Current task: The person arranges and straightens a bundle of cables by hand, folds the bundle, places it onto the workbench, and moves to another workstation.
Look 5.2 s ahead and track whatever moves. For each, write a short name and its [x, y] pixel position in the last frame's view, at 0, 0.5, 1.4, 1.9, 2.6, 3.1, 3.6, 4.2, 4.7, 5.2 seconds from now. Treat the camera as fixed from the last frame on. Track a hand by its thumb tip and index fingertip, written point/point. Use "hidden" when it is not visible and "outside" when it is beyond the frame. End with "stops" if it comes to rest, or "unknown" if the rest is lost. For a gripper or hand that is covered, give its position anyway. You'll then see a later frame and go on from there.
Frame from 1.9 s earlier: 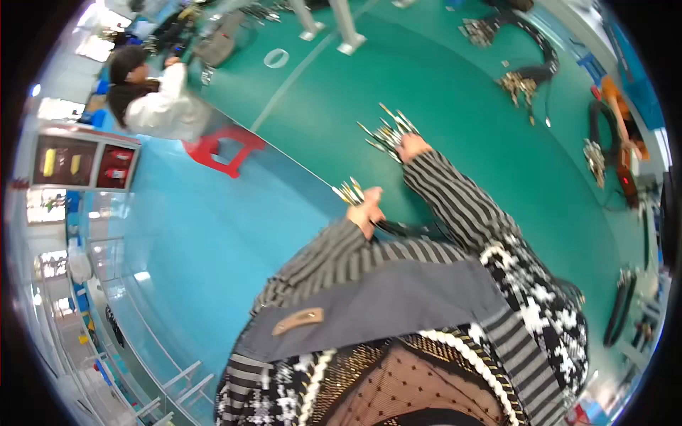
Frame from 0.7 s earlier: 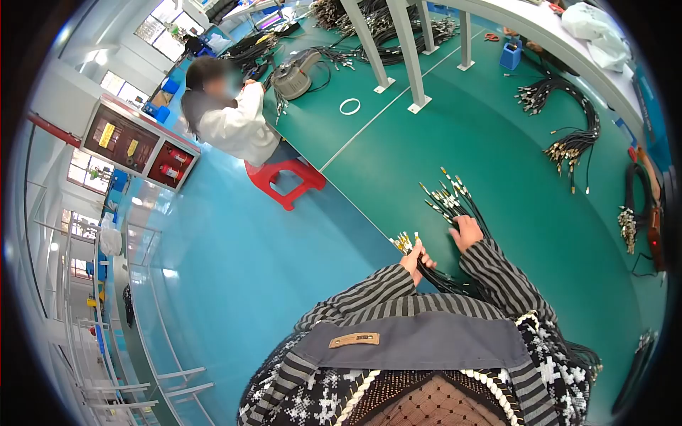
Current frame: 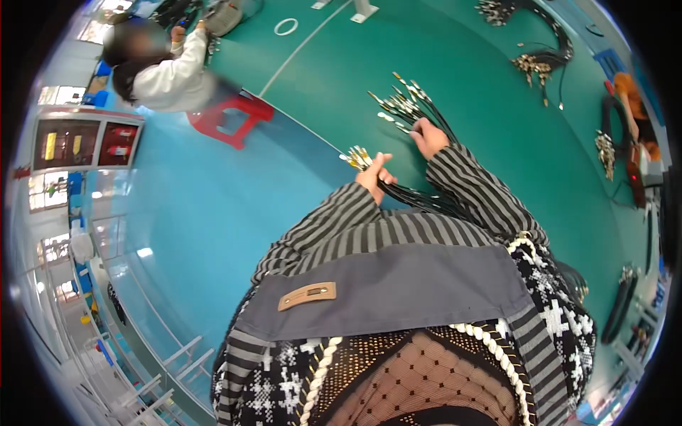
right hand: [414, 136]/[418, 132] [387, 166]/[388, 168] [397, 157]/[400, 154] [390, 163]/[382, 162] [386, 152]/[387, 149] [399, 172]/[400, 172] [391, 129]/[392, 123] [380, 125]/[374, 116] [376, 144]/[375, 140] [396, 175]/[403, 181]

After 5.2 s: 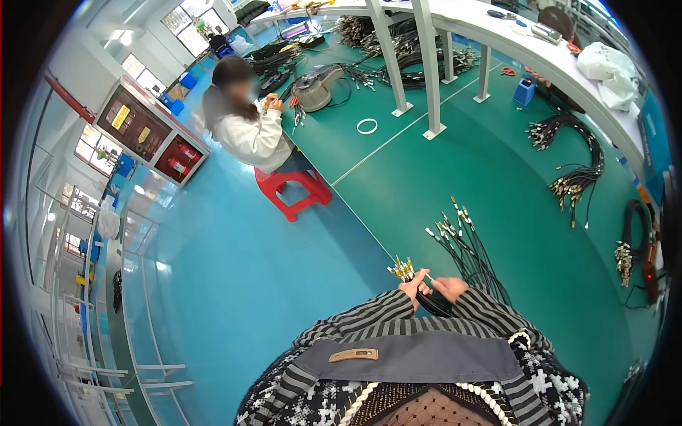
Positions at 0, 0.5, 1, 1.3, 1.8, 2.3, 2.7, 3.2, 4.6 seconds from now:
right hand: [435, 285]/[439, 290] [430, 282]/[428, 285] [437, 287]/[436, 290] [446, 294]/[448, 294] [449, 259]/[451, 251] [449, 252]/[450, 247] [430, 255]/[431, 256] [448, 297]/[451, 299] [450, 290]/[451, 292]

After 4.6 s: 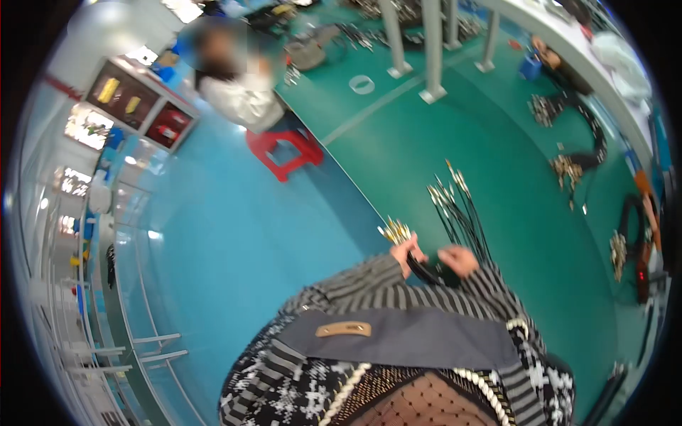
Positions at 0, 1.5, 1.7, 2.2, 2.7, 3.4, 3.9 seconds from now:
right hand: [441, 258]/[443, 260] [447, 258]/[448, 256] [432, 222]/[440, 216] [425, 222]/[429, 224] [444, 265]/[446, 264] [431, 230]/[434, 228] [432, 261]/[433, 262]

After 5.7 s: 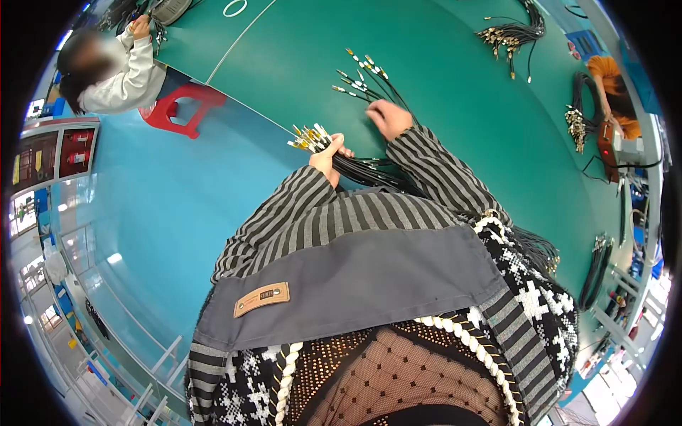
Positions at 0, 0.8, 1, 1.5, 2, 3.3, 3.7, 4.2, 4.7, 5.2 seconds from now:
right hand: [374, 115]/[376, 112] [345, 137]/[344, 118] [343, 146]/[343, 125] [385, 159]/[381, 152] [344, 96]/[345, 91] [356, 89]/[358, 83] [350, 98]/[352, 97] [357, 148]/[358, 148] [351, 139]/[351, 138] [381, 156]/[379, 153]

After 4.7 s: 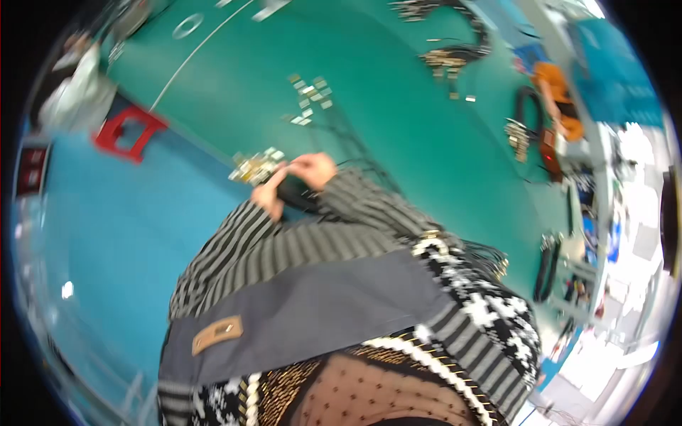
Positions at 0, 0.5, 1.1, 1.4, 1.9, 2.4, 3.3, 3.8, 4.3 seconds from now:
right hand: [292, 172]/[292, 169] [322, 186]/[320, 182] [294, 126]/[298, 119] [284, 163]/[285, 160] [326, 178]/[326, 172] [303, 169]/[304, 168] [287, 118]/[289, 120] [304, 175]/[310, 176] [316, 158]/[320, 157]

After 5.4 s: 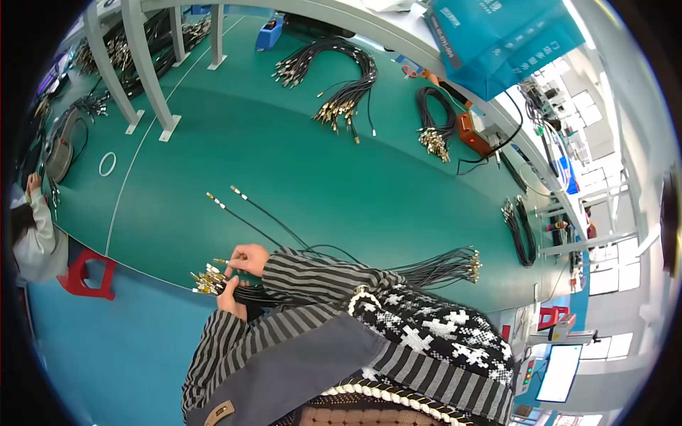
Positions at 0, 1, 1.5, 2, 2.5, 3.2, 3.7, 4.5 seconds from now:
bundle of black cables with gold connectors: [254, 296] [259, 298] [257, 297] [259, 296] [256, 297] [257, 301] [265, 308] [281, 320]
single black cable: [277, 222] [277, 222] [277, 222] [277, 222] [244, 203] [234, 276] [250, 291] hidden
single black cable: [254, 228] [211, 233] [246, 270] [266, 280] hidden hidden hidden hidden
left hand: [234, 281]/[233, 276] [230, 282]/[232, 279] [230, 282]/[227, 274] [231, 283]/[229, 279] [228, 280]/[228, 276] [229, 284]/[229, 280] [237, 292]/[236, 287] [249, 309]/[252, 298]
right hand: [233, 265]/[232, 265] [208, 230]/[211, 222] [254, 269]/[257, 267] [271, 276]/[275, 274] [238, 208]/[242, 203] [237, 275]/[241, 274] [250, 291]/[252, 290] [291, 302]/[288, 300]

